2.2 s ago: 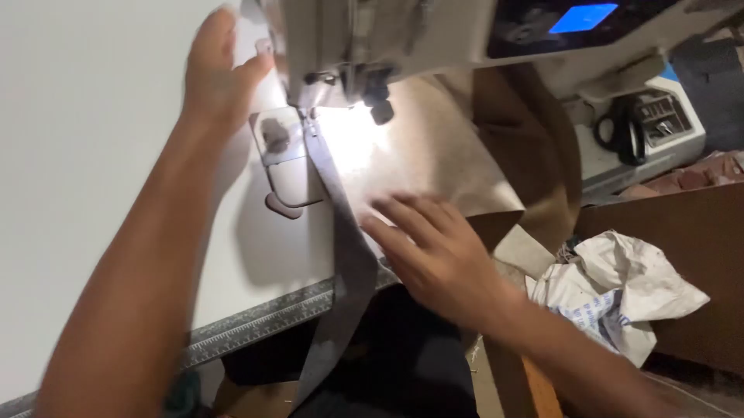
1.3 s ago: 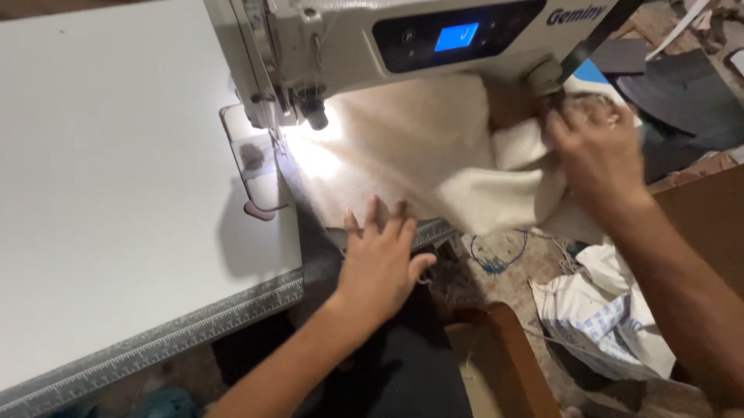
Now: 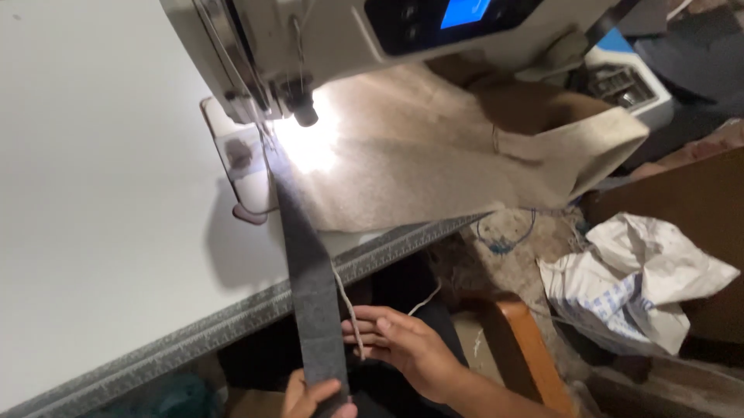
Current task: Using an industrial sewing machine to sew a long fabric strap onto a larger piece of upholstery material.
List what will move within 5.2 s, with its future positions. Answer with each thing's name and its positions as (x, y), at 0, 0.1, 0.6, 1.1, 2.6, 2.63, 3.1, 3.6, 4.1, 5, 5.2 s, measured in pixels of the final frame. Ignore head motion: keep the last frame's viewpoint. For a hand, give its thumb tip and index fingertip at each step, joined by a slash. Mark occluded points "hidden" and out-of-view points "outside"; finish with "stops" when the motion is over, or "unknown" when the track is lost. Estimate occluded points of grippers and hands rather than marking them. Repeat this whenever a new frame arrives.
long grey fabric strap: (314, 296) (326, 297) (306, 333) (217, 320) (217, 217) (219, 217) (217, 217) (187, 213) (182, 209) (197, 199) (208, 202)
white piping cord: (352, 319) (425, 306) (410, 326) (364, 359) (370, 288) stops
left hand: (346, 380)/(345, 364) (352, 385)/(361, 367) (312, 400)/(314, 381) (326, 374)/(308, 382) (249, 209)/(253, 196) (247, 210)/(252, 195) (278, 241)/(280, 217) (280, 243)/(273, 220) (277, 241)/(273, 219) (279, 225)/(273, 202) (276, 220)/(271, 198)
right hand: (383, 317)/(356, 309) (383, 317)/(350, 318) (354, 377)/(348, 371) (362, 353)/(353, 347) (301, 198)/(283, 167) (305, 199)/(283, 169) (314, 210)/(284, 193) (315, 216)/(277, 201) (315, 211)/(278, 200) (331, 195)/(294, 186) (315, 190)/(282, 177)

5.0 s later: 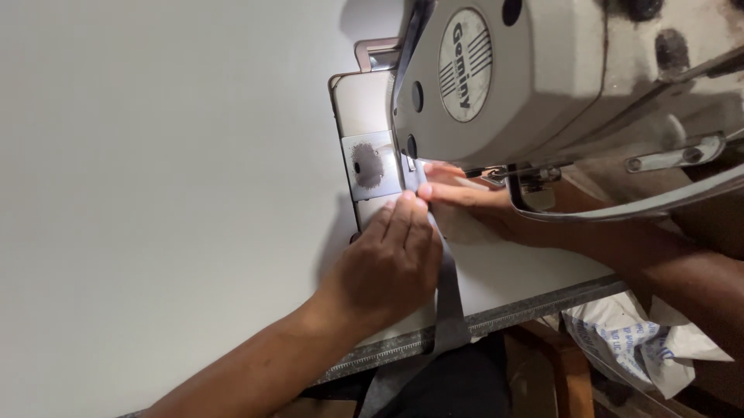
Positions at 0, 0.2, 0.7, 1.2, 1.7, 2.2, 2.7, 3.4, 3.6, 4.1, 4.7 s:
beige and brown upholstery fabric: (628, 203) (622, 209) (636, 190) (652, 192) (652, 192) (652, 192) (652, 192) (654, 196) (638, 188) (645, 182) (654, 193)
long grey fabric strap: (449, 302) (450, 300) (456, 324) (451, 315) (475, 354) (471, 381) (451, 332) (441, 348) (440, 341) (446, 307) (450, 309)
white piping cord: (484, 322) (484, 322) (484, 322) (497, 336) (560, 398) outside outside (521, 416) stops
left hand: (423, 250)/(420, 217) (419, 242)/(417, 212) (409, 229)/(417, 206) (455, 400)/(447, 387) outside outside outside (424, 270)/(429, 254) (435, 278)/(427, 269) (440, 259)/(435, 241) (426, 258)/(431, 235)
right hand: (470, 208)/(432, 190) (470, 210)/(431, 182) (478, 211)/(456, 178) (518, 359)/(514, 334) (493, 415)/(478, 392) (519, 397)/(500, 376) (467, 340)/(487, 328) (484, 243)/(468, 224) (460, 226)/(425, 212) (461, 225)/(443, 212) (458, 231)/(442, 210)

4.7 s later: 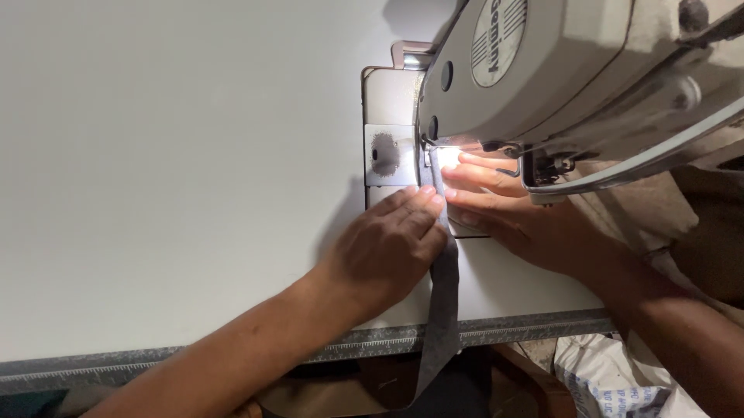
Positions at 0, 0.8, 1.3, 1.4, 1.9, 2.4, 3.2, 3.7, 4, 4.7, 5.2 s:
beige and brown upholstery fabric: (657, 221) (660, 211) (639, 213) (644, 214) (656, 230) (647, 239) (647, 233) (655, 236) (657, 244) (639, 239) (644, 237)
long grey fabric strap: (444, 296) (426, 309) (449, 326) (450, 324) (449, 313) (447, 327) (458, 320) stops
left hand: (429, 243)/(437, 223) (417, 230)/(431, 217) (438, 245)/(440, 223) (427, 255)/(438, 222) (424, 240)/(433, 220) (427, 237)/(435, 216) (435, 245)/(449, 222) (437, 238)/(438, 221) (432, 224)/(443, 215) (441, 229)/(447, 217) (435, 234)/(440, 217)
right hand: (464, 223)/(452, 198) (472, 215)/(449, 195) (471, 228)/(446, 215) (469, 229)/(449, 216) (466, 234)/(451, 216) (468, 229)/(453, 213) (468, 230)/(461, 207) (474, 223)/(461, 201) (473, 217)/(466, 192) (460, 237)/(458, 215) (471, 229)/(456, 203)

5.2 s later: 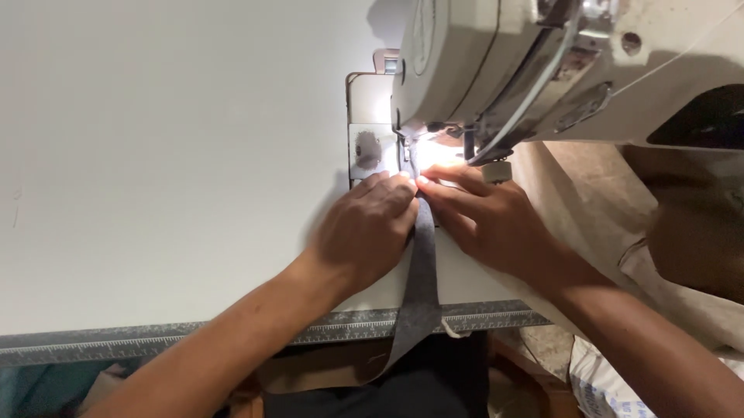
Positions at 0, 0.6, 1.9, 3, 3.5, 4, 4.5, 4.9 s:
beige and brown upholstery fabric: (604, 221) (603, 215) (600, 254) (600, 254) (594, 254) (586, 257) (575, 257) (575, 261)
long grey fabric strap: (421, 290) (420, 280) (412, 339) (407, 325) (398, 330) (410, 318) (417, 320) (417, 318)
white piping cord: (451, 331) (451, 331) outside (433, 413) (444, 349) stops
left hand: (402, 215)/(407, 200) (401, 191)/(411, 180) outside (398, 265)/(407, 239) (399, 260)/(409, 246) (406, 248)/(413, 235) (400, 255)/(417, 228) (403, 259)/(410, 231)
right hand: (436, 211)/(419, 184) (436, 185)/(426, 157) outside (415, 374)/(442, 365) (448, 307)/(445, 278) (428, 244)/(421, 219) (430, 244)/(428, 227) (428, 238)/(417, 213)

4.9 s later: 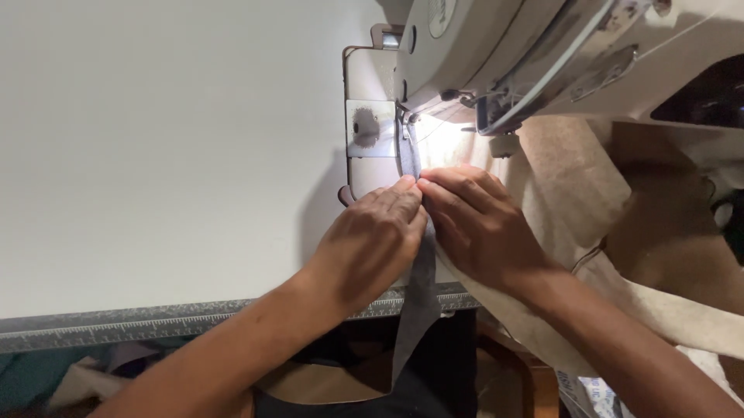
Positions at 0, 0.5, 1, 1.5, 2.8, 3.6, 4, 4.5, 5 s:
beige and brown upholstery fabric: (581, 226) (575, 236) (590, 247) (585, 248) (581, 248) (572, 249) stops
long grey fabric strap: (421, 290) (415, 291) (424, 301) (428, 307) (438, 356) (408, 311) (407, 321) (401, 350) (393, 350)
white piping cord: (448, 313) (448, 313) (448, 313) (448, 313) (448, 313) (448, 313) (448, 313) outside outside
left hand: (406, 232)/(413, 203) (400, 209)/(405, 190) (427, 201)/(435, 191) (412, 219)/(423, 197) (442, 292)/(462, 268) (419, 410)/(401, 391) outside outside outside
right hand: (432, 209)/(421, 182) (428, 203)/(419, 169) (430, 207)/(431, 199) (445, 204)/(430, 184) (637, 220)/(694, 165) (628, 403)/(655, 396) (456, 374)/(451, 348) outside (437, 375)/(414, 362)

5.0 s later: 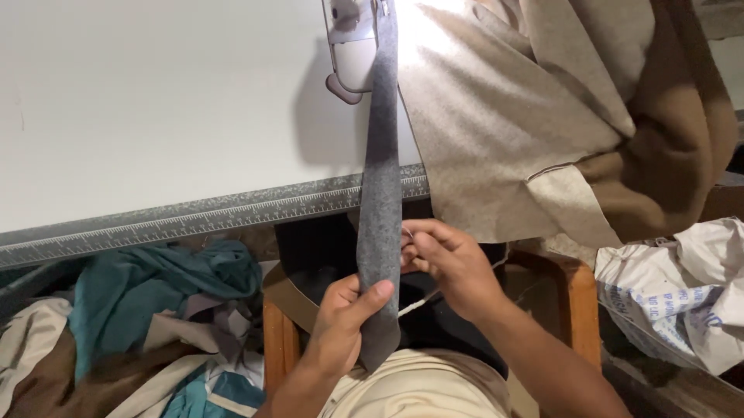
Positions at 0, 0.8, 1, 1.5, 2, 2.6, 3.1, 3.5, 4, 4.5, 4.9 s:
beige and brown upholstery fabric: (564, 128) (564, 128) (564, 128) (564, 128) (560, 103) (538, 96) (538, 109) (552, 103) (543, 110) (547, 120) (544, 123)
long grey fabric strap: (380, 215) (394, 200) (403, 194) (398, 203) (354, 177) (385, 130) (385, 133) (404, 142) (403, 133) (398, 128) (395, 127)
white piping cord: (416, 304) (439, 284) (442, 278) (426, 248) (404, 204) hidden hidden hidden hidden hidden hidden
left hand: (386, 285)/(397, 279) (418, 324)/(393, 337) (435, 325)/(409, 337) (373, 189)/(378, 154) (342, 167)/(355, 142) (394, 189)/(395, 167) (390, 190)/(390, 170) (362, 99)/(368, 83) outside outside outside
right hand: (423, 233)/(403, 230) (426, 230)/(425, 221) (426, 227)/(434, 218) (415, 232)/(434, 218) (445, 161)/(425, 120) (419, 164)/(405, 130) (429, 162)/(401, 124) (434, 161)/(402, 135) (433, 162)/(400, 137) (428, 143)/(394, 121) (408, 116)/(379, 92)

